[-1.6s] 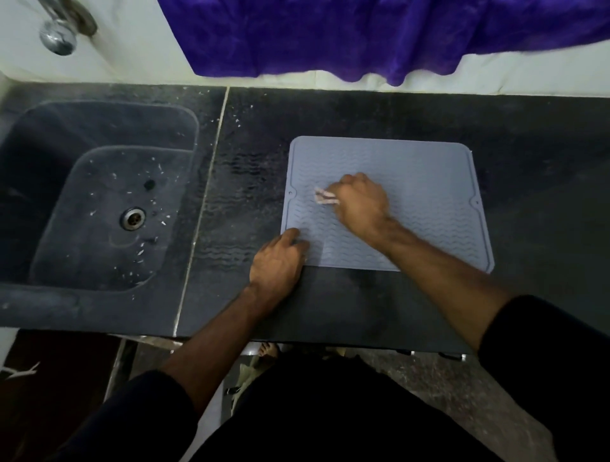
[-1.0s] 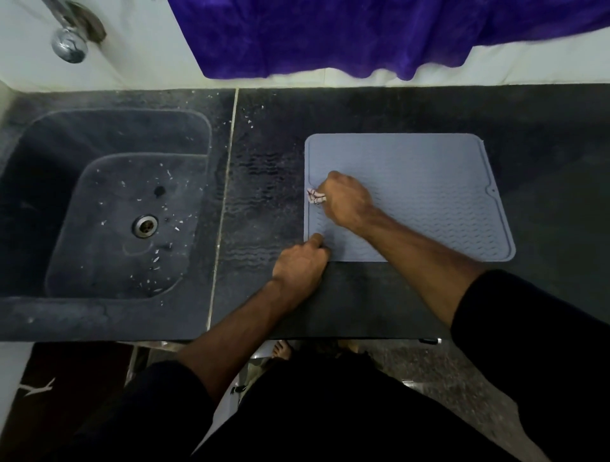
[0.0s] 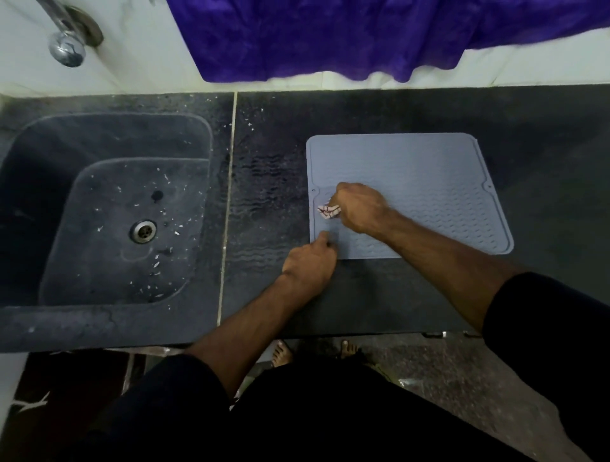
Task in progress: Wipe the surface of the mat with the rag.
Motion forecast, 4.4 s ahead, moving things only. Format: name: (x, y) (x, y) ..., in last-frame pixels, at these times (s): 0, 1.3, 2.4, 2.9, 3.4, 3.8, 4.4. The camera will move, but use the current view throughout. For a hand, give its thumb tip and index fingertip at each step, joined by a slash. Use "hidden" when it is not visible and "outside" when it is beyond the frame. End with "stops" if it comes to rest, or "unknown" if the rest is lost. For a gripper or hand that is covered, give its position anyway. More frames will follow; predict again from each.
pink checkered rag: (330, 211) (381, 203) (413, 205) (444, 205) (481, 209) (495, 203) (478, 212)
left hand: (327, 256)/(329, 244) (337, 264)/(335, 240) (356, 243)/(364, 216) (357, 242)/(366, 214) (373, 237)/(368, 215) (374, 243)/(369, 216) (373, 246)/(367, 218)
right hand: (341, 212)/(340, 206) (389, 205)/(388, 195) (428, 211)/(420, 198) (460, 218)/(451, 202) (490, 214)/(486, 203) (497, 212)/(499, 195) (489, 221)/(482, 208)

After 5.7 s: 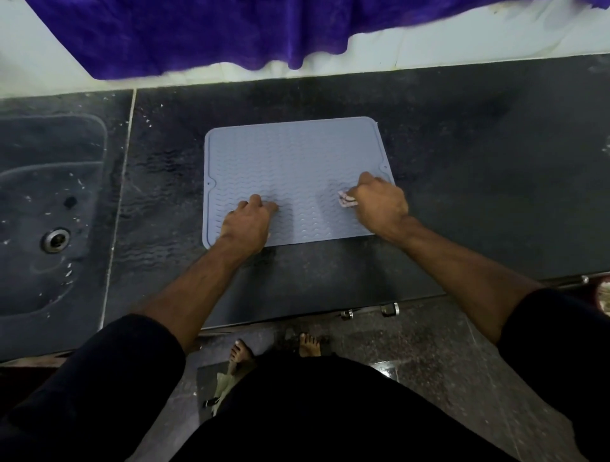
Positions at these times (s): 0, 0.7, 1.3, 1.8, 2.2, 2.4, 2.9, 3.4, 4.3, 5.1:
pink checkered rag: (348, 198) (324, 201) (292, 191) (253, 201) (226, 201) (238, 206) (221, 207) (233, 204) (240, 231) (278, 226)
left hand: (266, 232)/(272, 204) (252, 239)/(243, 214) (227, 241)/(225, 225) (214, 237)/(214, 233) (215, 244)/(215, 239) (215, 247)/(217, 242) (214, 251)/(221, 240) (195, 234)/(210, 218) (203, 232)/(205, 218) (219, 241)/(208, 205)
right hand: (359, 205)/(353, 194) (337, 207)/(334, 194) (303, 197)/(299, 188) (266, 204)/(262, 197) (240, 210)/(234, 201) (250, 211)/(247, 203) (233, 209)/(226, 201) (244, 209)/(240, 199) (248, 237)/(244, 223) (291, 231)/(279, 223)

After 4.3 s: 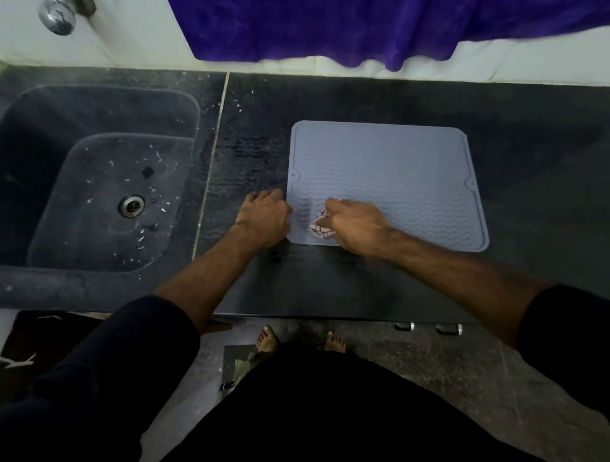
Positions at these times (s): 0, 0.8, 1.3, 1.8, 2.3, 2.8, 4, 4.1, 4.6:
pink checkered rag: (322, 227) (360, 227) (386, 228) (397, 218) (418, 213) (398, 231) (475, 231) (456, 239) (475, 240)
left hand: (286, 223)/(287, 208) (299, 233)/(292, 196) (314, 242)/(313, 206) (330, 240)/(332, 203) (329, 239)/(332, 205) (337, 233)/(339, 202) (375, 244)/(374, 202) (375, 241)/(379, 200) (419, 244)/(433, 211)
right hand: (330, 234)/(326, 220) (374, 235)/(360, 225) (399, 235)/(389, 222) (409, 224)/(407, 213) (428, 220)/(429, 209) (412, 242)/(405, 230) (483, 243)/(477, 223) (465, 249)/(456, 231) (479, 250)/(472, 233)

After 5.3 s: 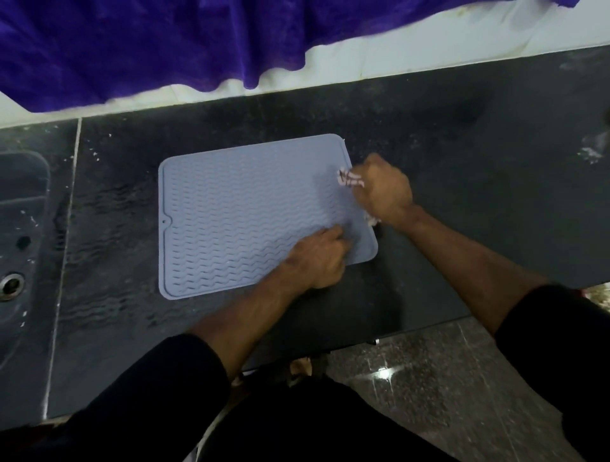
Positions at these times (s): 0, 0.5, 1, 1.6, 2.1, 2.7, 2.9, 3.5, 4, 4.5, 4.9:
pink checkered rag: (350, 178) (324, 147) (332, 163) (335, 164) (355, 191) (373, 241) (368, 241) (175, 286) (241, 265) (290, 254) (279, 256)
left hand: (345, 258)/(351, 243) (305, 164)/(315, 123) (305, 165)/(324, 132) (304, 165)/(324, 133) (305, 164)/(323, 132) (301, 166)/(323, 136) (288, 182)/(307, 149) (164, 286)/(175, 247) stops
right hand: (355, 184)/(357, 180) (336, 151)/(332, 144) (340, 166)/(341, 159) (338, 166)/(341, 159) (343, 201)/(350, 190) (368, 259)/(359, 239) (359, 250)/(358, 240) (188, 294)/(177, 283) (241, 288)/(228, 276) (299, 278)/(281, 264) (290, 279)/(269, 267)

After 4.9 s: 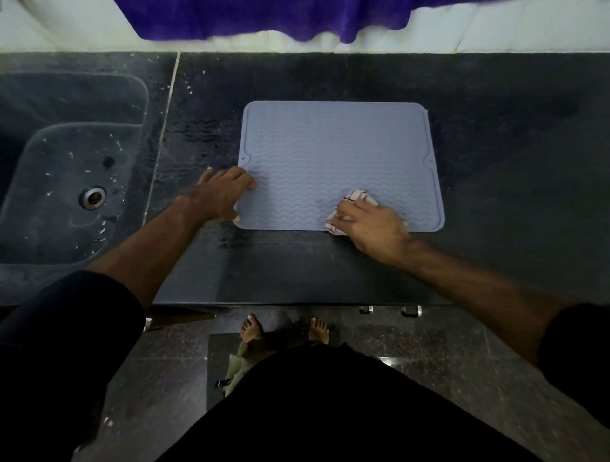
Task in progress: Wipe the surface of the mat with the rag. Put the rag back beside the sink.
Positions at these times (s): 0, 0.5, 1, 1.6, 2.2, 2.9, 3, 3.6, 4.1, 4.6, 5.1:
pink checkered rag: (348, 209) (435, 216) (228, 210) (245, 115) (244, 115) (139, 138) (111, 149) (75, 188) outside outside outside
left hand: (234, 220)/(251, 185) (234, 216)/(250, 189) (255, 244)/(255, 224) (251, 229)/(250, 231) (249, 235)/(252, 230) (85, 102)/(146, 139) (91, 121)/(131, 146) (36, 196)/(54, 192) outside outside outside
right hand: (354, 232)/(336, 218) (438, 233)/(423, 216) (234, 215)/(229, 208) (241, 106)/(242, 102) (251, 129)/(239, 117) (140, 149)/(127, 134) (123, 168)/(102, 154) (56, 180)/(61, 184) outside outside outside

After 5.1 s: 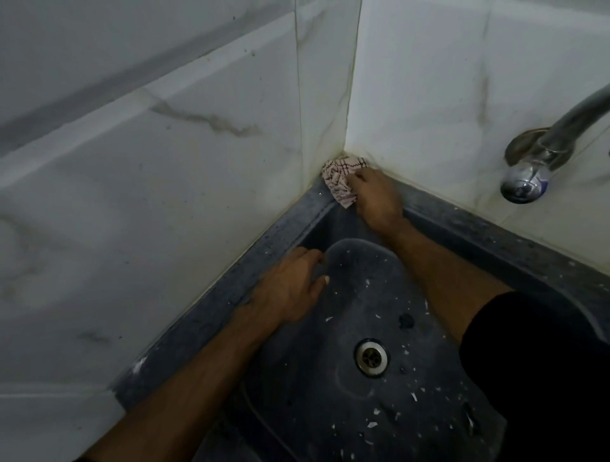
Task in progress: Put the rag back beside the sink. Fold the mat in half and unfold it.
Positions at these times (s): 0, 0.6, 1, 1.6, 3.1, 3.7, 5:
left hand: (328, 273)/(325, 259) (344, 275)/(337, 238) (516, 403)/(511, 343) outside outside outside unknown
right hand: (360, 200)/(351, 176) (371, 223)/(371, 175) (536, 379)/(535, 333) unknown

